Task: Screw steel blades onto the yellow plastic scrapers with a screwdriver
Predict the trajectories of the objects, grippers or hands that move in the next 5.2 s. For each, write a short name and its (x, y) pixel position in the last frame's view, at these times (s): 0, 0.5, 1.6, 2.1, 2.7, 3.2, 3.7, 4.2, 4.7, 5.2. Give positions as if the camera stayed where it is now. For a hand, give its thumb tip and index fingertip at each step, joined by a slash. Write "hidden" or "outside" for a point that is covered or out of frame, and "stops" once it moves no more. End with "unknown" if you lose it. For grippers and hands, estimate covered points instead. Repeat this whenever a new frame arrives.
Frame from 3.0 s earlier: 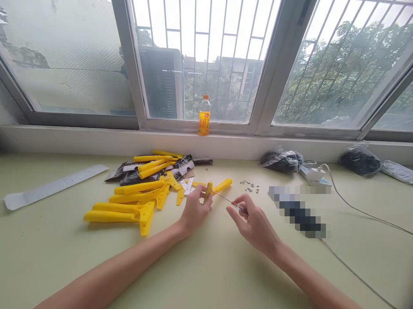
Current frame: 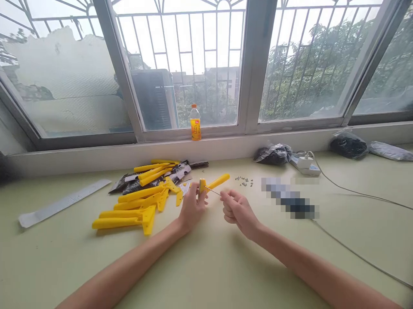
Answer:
yellow plastic scraper with steel blade: (212, 185) (215, 190) (216, 191) (216, 192) (220, 191) (246, 221) (246, 225) (246, 224) (251, 227) (251, 227)
small screwdriver: (223, 196) (225, 199) (226, 199) (227, 196) (256, 176) (258, 220) (262, 220) (262, 221) (265, 227) (265, 227)
left hand: (208, 191)/(204, 190) (212, 194)/(209, 193) (211, 196)/(208, 194) (210, 197)/(209, 195) (211, 193)/(206, 195) (238, 239)/(244, 228) (245, 185)/(244, 181) (247, 183)/(245, 181) (246, 185)/(244, 180) (243, 183)/(243, 181)
right hand: (224, 194)/(224, 204) (224, 203)/(230, 211) (226, 201)/(230, 212) (223, 193)/(232, 204) (252, 177)/(250, 181) (253, 220)/(250, 213) (256, 224)/(253, 216) (256, 223)/(253, 217) (264, 226)/(260, 223) (264, 227)/(261, 224)

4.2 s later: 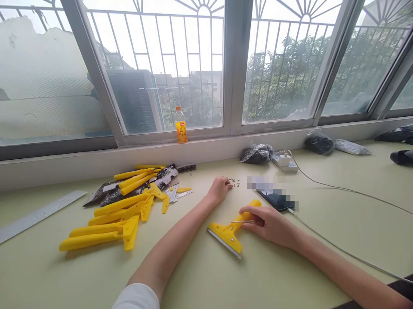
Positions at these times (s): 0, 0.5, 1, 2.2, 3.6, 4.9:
small metal screw: hidden hidden (229, 180) (221, 224) (223, 224) (228, 199)
left hand: (235, 184)/(233, 181) (234, 185)/(232, 181) (230, 184)/(230, 182) (222, 225)/(224, 228) (223, 224)/(225, 225) (229, 197)/(225, 200)
right hand: (244, 224)/(241, 218) (251, 226)/(248, 224) stops

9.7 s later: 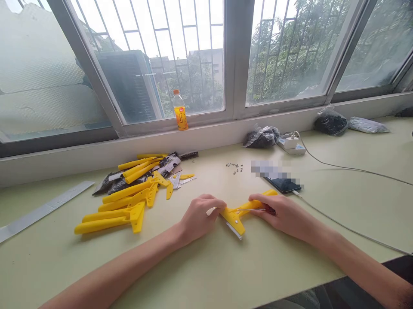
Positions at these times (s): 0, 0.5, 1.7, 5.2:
yellow plastic scraper with steel blade: (241, 211) (241, 212) (249, 215) (250, 212)
small screwdriver: (258, 209) (257, 208) (255, 199) (254, 199)
right hand: (254, 209)/(249, 205) (255, 209)/(249, 205) (260, 200)/(262, 208) (259, 201)/(259, 206)

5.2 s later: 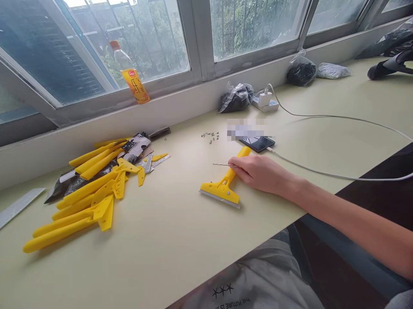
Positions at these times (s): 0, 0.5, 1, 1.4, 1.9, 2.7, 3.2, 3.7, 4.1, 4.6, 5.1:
yellow plastic scraper with steel blade: (227, 179) (228, 179) (227, 178) (227, 177) (228, 179) (228, 179) (228, 179) (229, 178) (230, 179) (228, 184) (213, 185)
small screwdriver: (230, 166) (231, 166) (229, 165) (231, 165) (230, 166) (230, 166) (230, 166) (230, 165) (234, 170) (233, 172) (233, 175)
small metal screw: hidden hidden hidden hidden hidden (196, 196) (205, 191) (212, 189) (210, 184) (210, 184) hidden
right hand: (235, 167)/(235, 172) (234, 167)/(236, 173) (234, 167)/(236, 173) (233, 167)/(238, 173) (234, 166)/(237, 173) (234, 167)/(234, 172) (233, 167)/(234, 172) (234, 167)/(235, 173) (239, 179)/(226, 172) (241, 182)/(238, 180) (228, 184)/(221, 176)

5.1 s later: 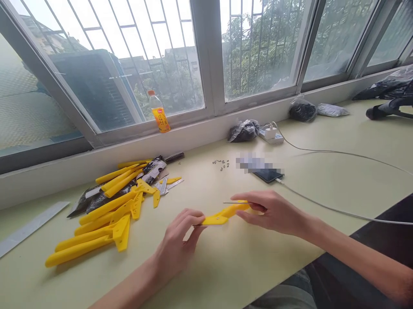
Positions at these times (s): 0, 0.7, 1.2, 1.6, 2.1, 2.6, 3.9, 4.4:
yellow plastic scraper with steel blade: (227, 212) (198, 197) (203, 201) (204, 201) (204, 202) (205, 202) (202, 203) (201, 203)
small screwdriver: (246, 203) (230, 205) (230, 212) (234, 211) (233, 212) (230, 210) (195, 212) (192, 214)
left hand: (202, 226)/(207, 225) (182, 212)/(182, 213) (185, 216)/(187, 213) (187, 215)/(189, 212) (187, 214)/(189, 212) (188, 214)/(190, 212) (189, 216)/(195, 212) (186, 215)/(194, 213)
right hand: (242, 212)/(234, 204) (223, 211)/(220, 212) (223, 215)/(230, 223) (228, 217)/(242, 225) (226, 220)/(220, 218) (225, 217)/(231, 222) (186, 216)/(194, 218) (186, 214)/(193, 217)

